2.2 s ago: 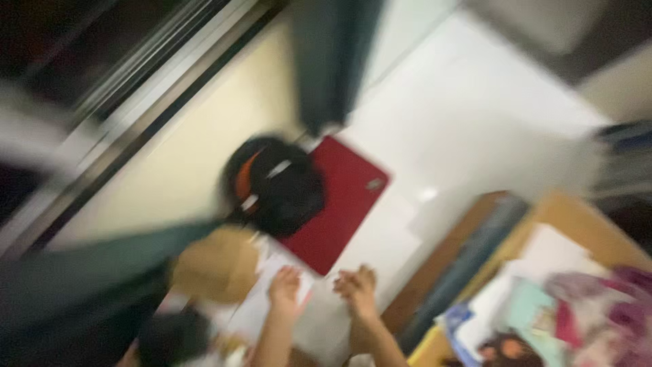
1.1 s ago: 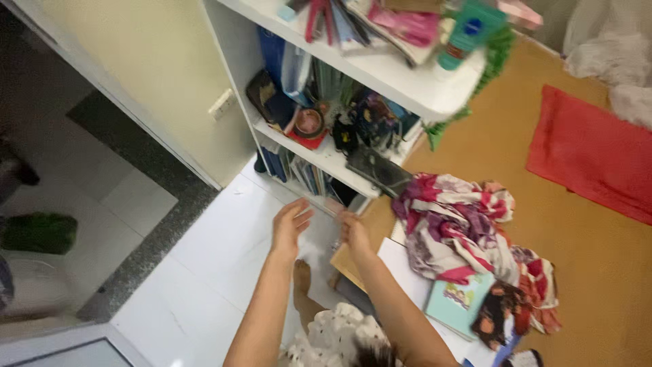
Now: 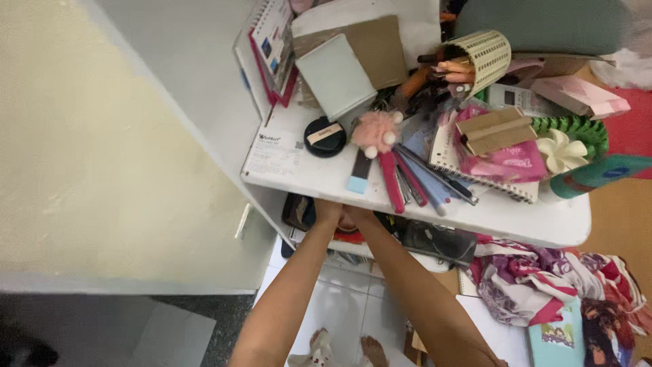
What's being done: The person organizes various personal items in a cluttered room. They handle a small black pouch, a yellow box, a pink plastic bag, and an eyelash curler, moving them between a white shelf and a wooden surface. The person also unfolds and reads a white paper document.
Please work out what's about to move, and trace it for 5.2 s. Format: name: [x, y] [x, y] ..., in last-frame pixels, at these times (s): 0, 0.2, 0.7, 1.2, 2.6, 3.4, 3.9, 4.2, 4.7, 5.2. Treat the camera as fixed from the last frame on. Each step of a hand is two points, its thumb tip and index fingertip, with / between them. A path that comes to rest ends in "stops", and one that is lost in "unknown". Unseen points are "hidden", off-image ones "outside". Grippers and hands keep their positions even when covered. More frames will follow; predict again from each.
cream perforated pen holder with pens: [476, 61] [476, 61] [476, 61] [467, 64] [268, 94] [293, 125] [283, 121] stops
round black compact: [325, 140] [325, 140] [325, 140] [325, 140] [324, 137] [341, 118] [352, 107] [358, 139] [362, 158] [428, 196]
round powder puff with pink ribbon: [325, 135] [325, 135] [325, 135] [325, 135] [324, 132] [343, 115] [355, 105] [358, 137] [364, 156] [434, 201]
left hand: [341, 179]/[336, 173] [344, 181]/[339, 173] [377, 258]/[384, 236] [452, 115]/[435, 27] [299, 122]/[238, 39] [318, 149]/[257, 94] [352, 162]/[324, 128] [372, 166]/[339, 126] [371, 193]/[352, 147] [408, 194]/[415, 169]
right hand: [339, 197]/[340, 181] [341, 198]/[340, 187] [409, 248]/[397, 235] [465, 154]/[464, 117] [330, 139]/[313, 118] [334, 126]/[325, 74] [361, 88]/[345, 81] [375, 126]/[366, 114] [393, 140]/[371, 125] [451, 208]/[445, 178]

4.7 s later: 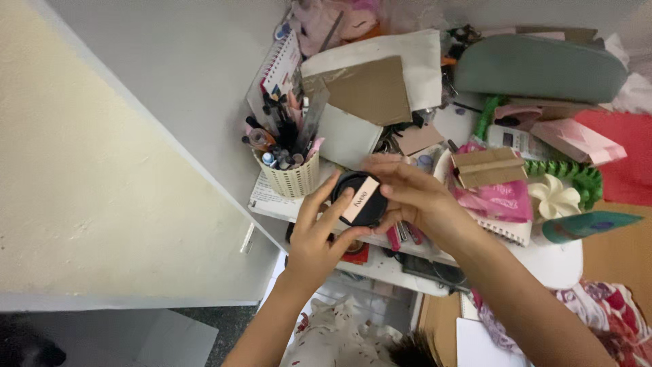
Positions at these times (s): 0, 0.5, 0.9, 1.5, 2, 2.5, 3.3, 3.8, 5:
round black compact: [359, 200] [421, 238] outside outside outside outside outside outside [618, 52]
round powder puff with pink ribbon: [361, 199] [426, 244] outside outside outside outside outside outside [618, 50]
left hand: [367, 232]/[350, 190] [400, 236]/[409, 210] outside/[539, 359] outside outside outside outside outside [604, 60]/[588, 64]
right hand: [387, 186]/[368, 168] [440, 252]/[434, 225] outside outside unknown

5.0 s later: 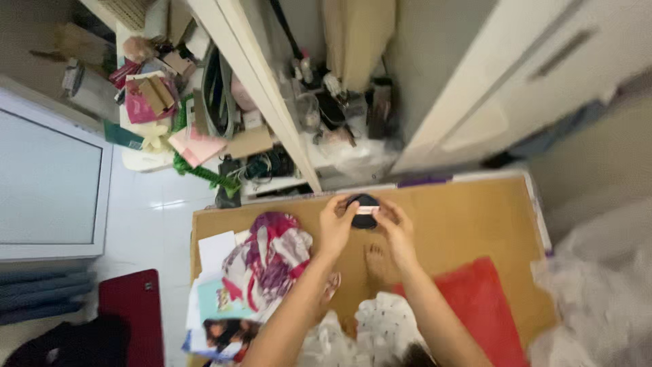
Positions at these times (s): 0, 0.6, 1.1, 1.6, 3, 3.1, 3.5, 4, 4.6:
round black compact: [363, 211] [342, 171] [324, 148] [332, 129] [339, 155] [339, 155] [338, 155] [329, 153] [326, 148]
round powder puff with pink ribbon: [365, 210] [342, 170] [325, 148] [332, 129] [339, 154] [339, 155] [338, 156] [329, 154] [326, 147]
black zippered pouch: [330, 110] [330, 110] [330, 110] [343, 104] [339, 132] [341, 134] [337, 132] [340, 132] [338, 140]
white cotton pads: hidden hidden hidden [330, 102] [331, 134] [334, 137] [340, 141] [341, 145] [340, 161]
left hand: [355, 205]/[353, 198] [345, 168]/[336, 166] [326, 147]/[315, 145] [329, 128]/[331, 124] [339, 153]/[338, 150] [339, 154]/[337, 149] [336, 154]/[337, 148] [325, 155]/[329, 147] [326, 145]/[311, 140]
right hand: [378, 213]/[378, 200] [351, 171]/[351, 170] [334, 138]/[330, 131] [348, 120]/[359, 100] [335, 137]/[332, 128] [338, 138]/[337, 133] [343, 139]/[342, 138] [345, 145]/[341, 137] [347, 159]/[340, 155]

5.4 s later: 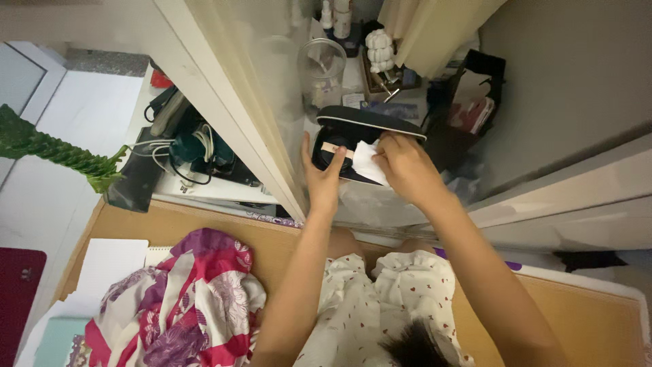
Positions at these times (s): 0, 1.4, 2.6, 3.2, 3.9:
round black compact: [335, 153] [341, 162] [340, 167] hidden hidden
black zippered pouch: [367, 145] [370, 153] [368, 161] [348, 159] [350, 179]
white cotton pads: [369, 163] [376, 173] [376, 179] hidden hidden
left hand: [342, 150]/[308, 135] [345, 158]/[323, 145] [300, 150]/[335, 141] [315, 142]/[320, 135] [329, 146]/[342, 139]
right hand: [376, 160]/[381, 153] [387, 169]/[381, 154] [390, 182]/[389, 147] [401, 180]/[394, 164] [388, 197]/[381, 187]

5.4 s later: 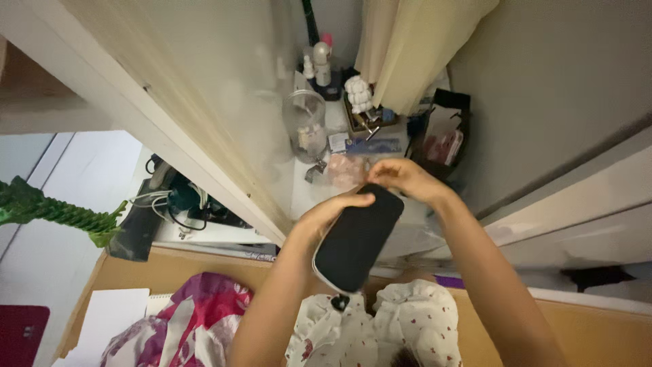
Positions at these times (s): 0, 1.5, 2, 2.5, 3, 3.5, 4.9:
black zippered pouch: [359, 238] [366, 183] [365, 181] [363, 176] [349, 183] [347, 188] [489, 116]
left hand: [370, 198]/[380, 193] [360, 161]/[374, 171] [357, 162]/[376, 169] [352, 170]/[374, 166] [341, 169]/[347, 169] [338, 175]/[347, 176] [416, 131]/[422, 107]
right hand: [376, 183]/[372, 182] [384, 184]/[383, 174] [390, 211]/[389, 210] [399, 198]/[406, 194] [374, 219]/[373, 215] [380, 215]/[381, 211] [473, 150]/[526, 102]

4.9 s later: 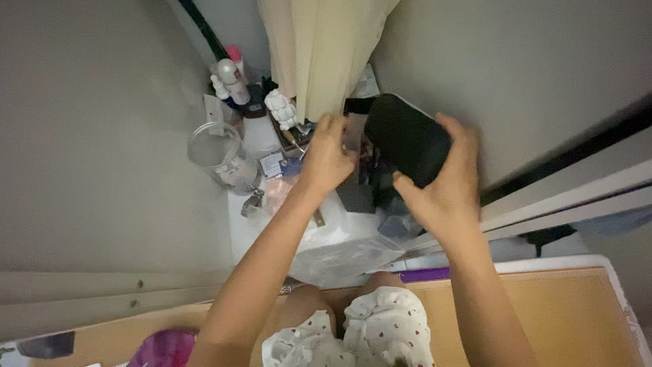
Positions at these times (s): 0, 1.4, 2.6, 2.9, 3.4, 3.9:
black zippered pouch: [407, 140] [327, 208] [366, 172] [349, 173] [371, 165] [371, 165]
translucent phone case: hidden [296, 159] [383, 110] [372, 105] stops
long cream garment: [324, 53] [324, 53] [324, 53] outside outside outside
left hand: [345, 150]/[345, 123] [281, 197]/[275, 182] [385, 103]/[384, 83] [332, 96]/[311, 60] [327, 19]/outside [316, 10]/outside
right hand: [400, 174]/[443, 117] [337, 243]/[327, 219] [346, 194]/[386, 158] [341, 194]/[368, 157] [372, 153]/[417, 102] outside

